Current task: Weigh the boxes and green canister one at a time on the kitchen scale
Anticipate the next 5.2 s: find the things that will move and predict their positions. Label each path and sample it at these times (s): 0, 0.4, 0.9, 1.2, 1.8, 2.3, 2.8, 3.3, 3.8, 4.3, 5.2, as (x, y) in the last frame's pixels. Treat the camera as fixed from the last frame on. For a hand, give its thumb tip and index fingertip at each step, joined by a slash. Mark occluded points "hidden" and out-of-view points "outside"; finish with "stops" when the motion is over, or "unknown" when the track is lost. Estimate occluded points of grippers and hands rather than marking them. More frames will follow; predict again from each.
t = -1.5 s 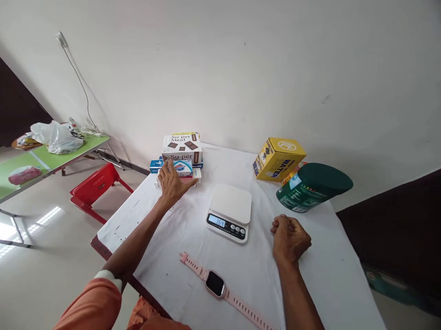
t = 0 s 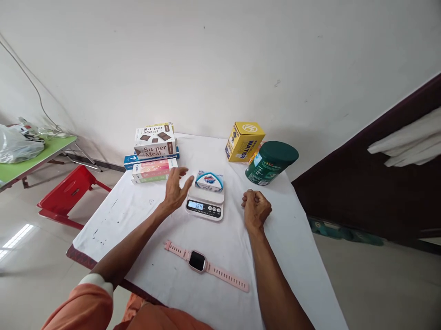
small white and blue soap box: (209, 181) (209, 181) (209, 181) (210, 180) (229, 164) (239, 165) stops
white Super Meal box: (154, 141) (154, 141) (154, 141) (154, 141) (154, 141) (154, 141) (154, 141) (158, 141) (157, 142) (157, 134) (214, 172)
left hand: (191, 177)/(188, 172) (175, 178)/(174, 189) (193, 180)/(188, 176) (209, 193)/(216, 171) (223, 170)/(228, 159) (235, 169)/(241, 159) (191, 149)/(189, 134) (164, 143)/(150, 129) (148, 134)/(136, 139) (151, 136)/(147, 136) (201, 183)/(190, 149)
right hand: (249, 192)/(244, 198) (248, 192)/(243, 198) (248, 191)/(243, 197) (251, 189)/(245, 197) (252, 188)/(246, 197) (251, 187)/(245, 197) (238, 189)/(236, 197) (238, 189)/(236, 196) (197, 146)/(200, 156) (171, 132)/(175, 138) (230, 183)/(236, 180)

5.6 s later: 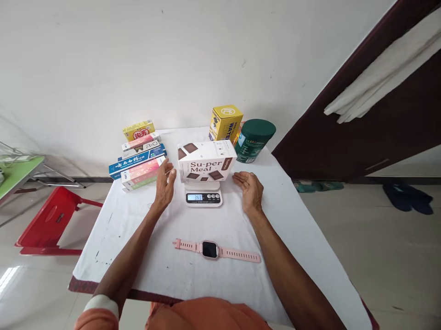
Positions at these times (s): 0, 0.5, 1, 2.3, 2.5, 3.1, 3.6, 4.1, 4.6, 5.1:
white Super Meal box: (206, 161) (206, 161) (206, 160) (211, 124) (222, 124) (224, 129) (237, 129) stops
green canister: (254, 139) (254, 139) (254, 139) (254, 139) (254, 139) (259, 137) (261, 151) (258, 151) stops
left hand: (176, 171)/(170, 158) (172, 173)/(173, 171) (172, 173)/(172, 172) (204, 139)/(190, 127) (213, 138)/(199, 128) (213, 139)/(205, 127) (223, 138)/(215, 126) (224, 141)/(215, 123) (173, 173)/(170, 164) (133, 168)/(122, 159)
right hand: (251, 170)/(242, 172) (246, 172)/(236, 176) (237, 165)/(241, 151) (241, 183)/(240, 181) (241, 185)/(241, 182) (245, 140)/(269, 126) (248, 156)/(272, 144) (245, 155)/(267, 142) (267, 185)/(268, 181) (191, 229)/(200, 239)

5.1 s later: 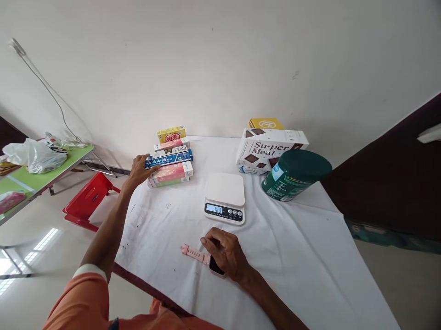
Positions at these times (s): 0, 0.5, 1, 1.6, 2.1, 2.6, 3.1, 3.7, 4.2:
pink toothpaste box: (170, 171) (174, 171) (178, 171) (227, 185) (225, 184) (225, 184) (225, 184) (223, 185) (218, 185)
left hand: (160, 166)/(152, 156) (172, 189)/(166, 171) (176, 184)/(167, 175) (217, 193)/(213, 179) (190, 178)/(189, 172) (188, 179)/(189, 177) (193, 180)/(191, 171) (195, 177)/(195, 173) (186, 175)/(191, 176)
right hand: (203, 237)/(212, 250) (217, 225)/(224, 241) (219, 225)/(226, 238) (228, 238)/(234, 252) (280, 199)/(262, 217) (276, 203)/(263, 218) (267, 206)/(261, 223) (226, 196)/(229, 176) (224, 190)/(221, 183)

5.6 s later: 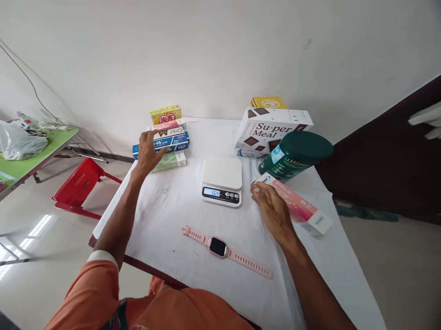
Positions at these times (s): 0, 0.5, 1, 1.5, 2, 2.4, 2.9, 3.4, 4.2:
blue toothpaste box: (164, 143) (165, 142) (165, 142) (167, 145) (217, 164) (216, 165) (216, 165) (219, 164) (279, 90)
left hand: (170, 147)/(160, 133) (159, 142)/(152, 135) (158, 152)/(150, 140) (158, 154)/(153, 144) (203, 171)/(202, 158) (187, 160)/(181, 141) (170, 160)/(162, 143) (209, 174)/(203, 151) (257, 104)/(253, 87)
right hand: (256, 188)/(253, 184) (246, 172)/(240, 172) (243, 173)/(237, 172) (258, 183)/(250, 181) (261, 185)/(251, 182) (261, 185)/(250, 183) (262, 185)/(250, 183) (262, 184)/(250, 182) (267, 185)/(253, 181)

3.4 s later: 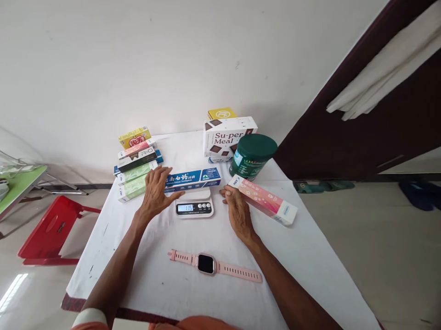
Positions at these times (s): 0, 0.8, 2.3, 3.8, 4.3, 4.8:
blue toothpaste box: (189, 179) (218, 109) (228, 114) stops
light green toothpaste box: (135, 188) (135, 188) (142, 187) (186, 180) stops
left hand: (182, 191)/(173, 170) (206, 122)/(200, 108) (137, 186)/(129, 180) (157, 180)/(157, 174) (145, 180)/(151, 179) (181, 188)/(175, 171)

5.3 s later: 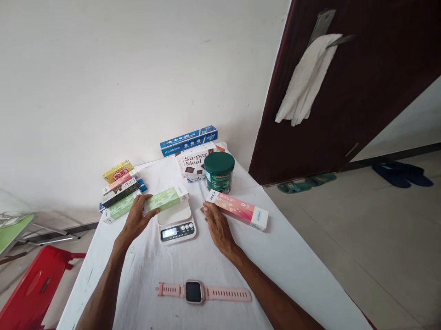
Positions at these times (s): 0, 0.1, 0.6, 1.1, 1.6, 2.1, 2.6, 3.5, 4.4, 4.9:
light green toothpaste box: (164, 199) (162, 197) (219, 204) (238, 201) (232, 202) stops
black and white R&O toothpaste box: (121, 192) (121, 192) (121, 192) (121, 192) (121, 192) (124, 191) (126, 194) (173, 205) (171, 206) (177, 203)
left hand: (157, 207)/(153, 198) (156, 205)/(150, 195) (207, 211)/(205, 195) (219, 205)/(220, 189) (155, 201)/(149, 188) (123, 200)/(109, 189) (122, 206)/(117, 200) (167, 216)/(162, 200) (138, 211)/(138, 207) (171, 211)/(169, 201)
right hand: (207, 207)/(201, 209) (206, 208)/(201, 209) (323, 201)/(277, 198) (226, 226)/(209, 225) (207, 215)/(201, 233) (206, 214)/(203, 230) (205, 212)/(201, 229) (204, 211)/(200, 230) (204, 212)/(200, 229) (209, 209)/(202, 228)

